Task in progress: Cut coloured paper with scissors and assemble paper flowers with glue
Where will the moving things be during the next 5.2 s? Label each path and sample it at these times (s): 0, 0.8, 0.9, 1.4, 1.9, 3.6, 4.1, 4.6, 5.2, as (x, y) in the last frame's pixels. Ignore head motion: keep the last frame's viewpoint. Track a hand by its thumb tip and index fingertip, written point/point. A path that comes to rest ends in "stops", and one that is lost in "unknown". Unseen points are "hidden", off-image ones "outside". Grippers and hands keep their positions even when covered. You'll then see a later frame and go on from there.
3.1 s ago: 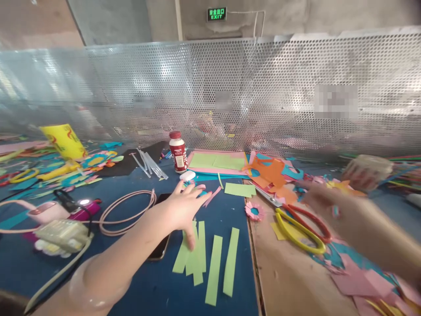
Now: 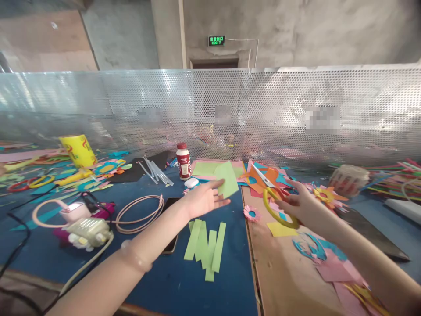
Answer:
scissors with yellow and red handles: hidden (223, 173) (215, 167) (213, 169) (210, 169) (233, 153) (278, 181) (282, 186) (279, 197)
small green paper sheet: (226, 179) (215, 161) (206, 157) (206, 159) (203, 157) (232, 181) (233, 169) (234, 170) hidden
left hand: (225, 181)/(228, 183) (212, 165)/(197, 178) (205, 160)/(190, 174) (206, 161)/(192, 174) (203, 161)/(191, 172) (227, 184)/(219, 192) (234, 172)/(231, 169) (241, 175)/(240, 174) (251, 198)/(244, 199)

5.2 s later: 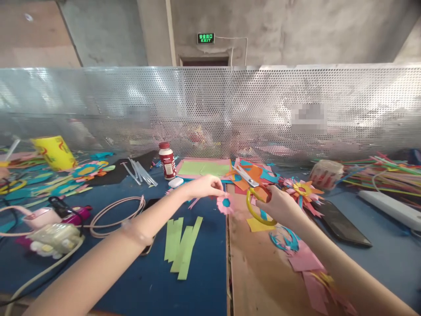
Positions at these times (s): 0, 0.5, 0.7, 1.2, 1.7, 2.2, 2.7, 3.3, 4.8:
scissors with yellow and red handles: (257, 193) (252, 213) (251, 213) (255, 220) stops
pink paper flower with blue centre: (226, 204) (199, 226) (198, 228) (214, 232) (217, 224) (218, 227) (220, 227) (221, 232) (216, 232)
orange paper sheet with cut-outs: (250, 176) (250, 176) (250, 176) (250, 176) (250, 176) (250, 176) (250, 176) (250, 176) (223, 182)
left hand: (228, 195)/(222, 197) (202, 216)/(203, 211) (203, 219)/(204, 215) (216, 220)/(216, 213) (215, 217)/(210, 224) (218, 220)/(212, 227) (219, 218)/(215, 225) (221, 221)/(219, 227) (211, 194)/(215, 186)
right hand: (257, 199)/(262, 191) (251, 214)/(259, 213) (252, 210)/(257, 213) (214, 224)/(219, 234) (220, 219)/(219, 224) (223, 218)/(221, 229) (226, 224)/(227, 210) (225, 226)/(225, 229) (233, 193)/(238, 198)

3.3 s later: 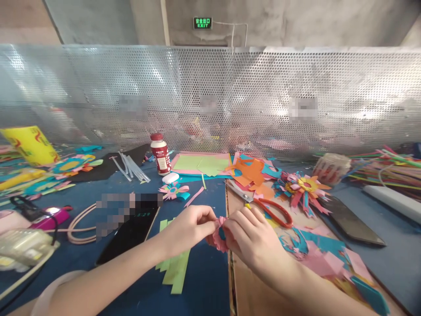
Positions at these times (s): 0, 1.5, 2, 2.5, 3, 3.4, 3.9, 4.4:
scissors with yellow and red handles: (259, 205) (259, 205) (259, 205) (259, 205) (259, 205) (266, 224) (260, 214) (266, 200)
orange paper sheet with cut-outs: (250, 170) (224, 177) (214, 199) (217, 193) (235, 178) (216, 179) (216, 183) (213, 171)
left hand: (222, 224)/(219, 232) (210, 193)/(214, 182) (190, 188)/(196, 182) (196, 186)/(195, 184) (226, 180)/(228, 187) (221, 180)/(219, 181) (218, 180)/(217, 179) (211, 169)/(213, 167)
right hand: (226, 229)/(226, 232) (237, 191)/(242, 197) (257, 187)/(257, 186) (248, 178)/(249, 180) (251, 179)/(248, 182) (244, 194)/(249, 210) (255, 211)/(265, 213) (263, 204)/(266, 194)

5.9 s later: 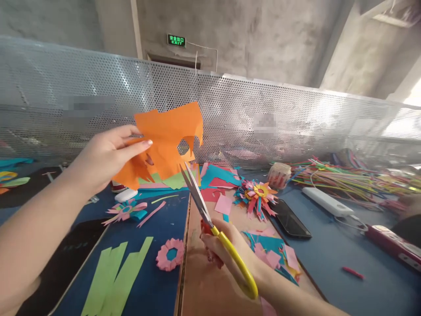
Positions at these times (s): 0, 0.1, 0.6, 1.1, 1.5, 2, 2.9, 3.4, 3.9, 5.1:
scissors with yellow and red handles: (214, 230) (214, 230) (212, 232) (214, 234) (214, 234) (210, 238) (213, 234) stops
orange paper sheet with cut-outs: (164, 145) (163, 143) (162, 143) (166, 145) (161, 139) (176, 148) (180, 162) stops
left hand: (152, 144)/(154, 134) (149, 142)/(152, 132) (148, 142)/(150, 132) (149, 144)/(152, 137) (147, 141)/(149, 134) (161, 149)/(166, 145) (172, 158)/(174, 157) stops
right hand: (204, 240)/(207, 243) (204, 241)/(206, 243) (203, 244)/(203, 246) (201, 246)/(202, 247) (201, 244)/(203, 249) (201, 245)/(203, 250) (203, 241)/(203, 248) (204, 242)/(204, 248) (204, 241)/(205, 249) (203, 241)/(206, 253)

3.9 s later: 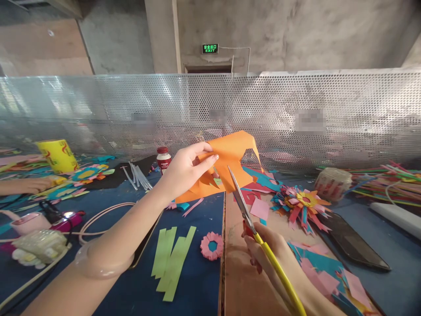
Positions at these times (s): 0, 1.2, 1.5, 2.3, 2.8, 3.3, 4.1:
left hand: (220, 157)/(221, 157) (222, 157)/(223, 157) (222, 163)/(219, 159) stops

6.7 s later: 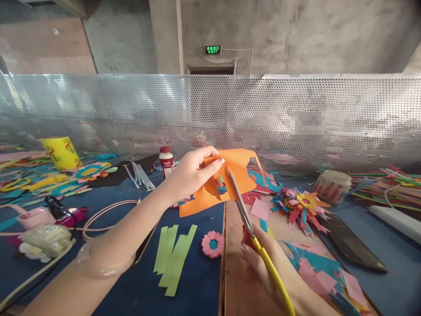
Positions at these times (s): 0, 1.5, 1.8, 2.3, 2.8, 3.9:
orange paper sheet with cut-outs: (222, 177) (222, 182) (221, 182) (210, 168) (217, 165) (222, 186)
left hand: (225, 162)/(223, 169) (228, 165)/(230, 168) (228, 164)/(230, 167) (208, 142)/(210, 143) (211, 150)/(212, 150) (224, 164)/(228, 161)
right hand: (243, 246)/(245, 250) (246, 234)/(255, 253) (247, 234)/(256, 253) (247, 232)/(253, 251) (246, 229)/(253, 246) (241, 245)/(248, 249)

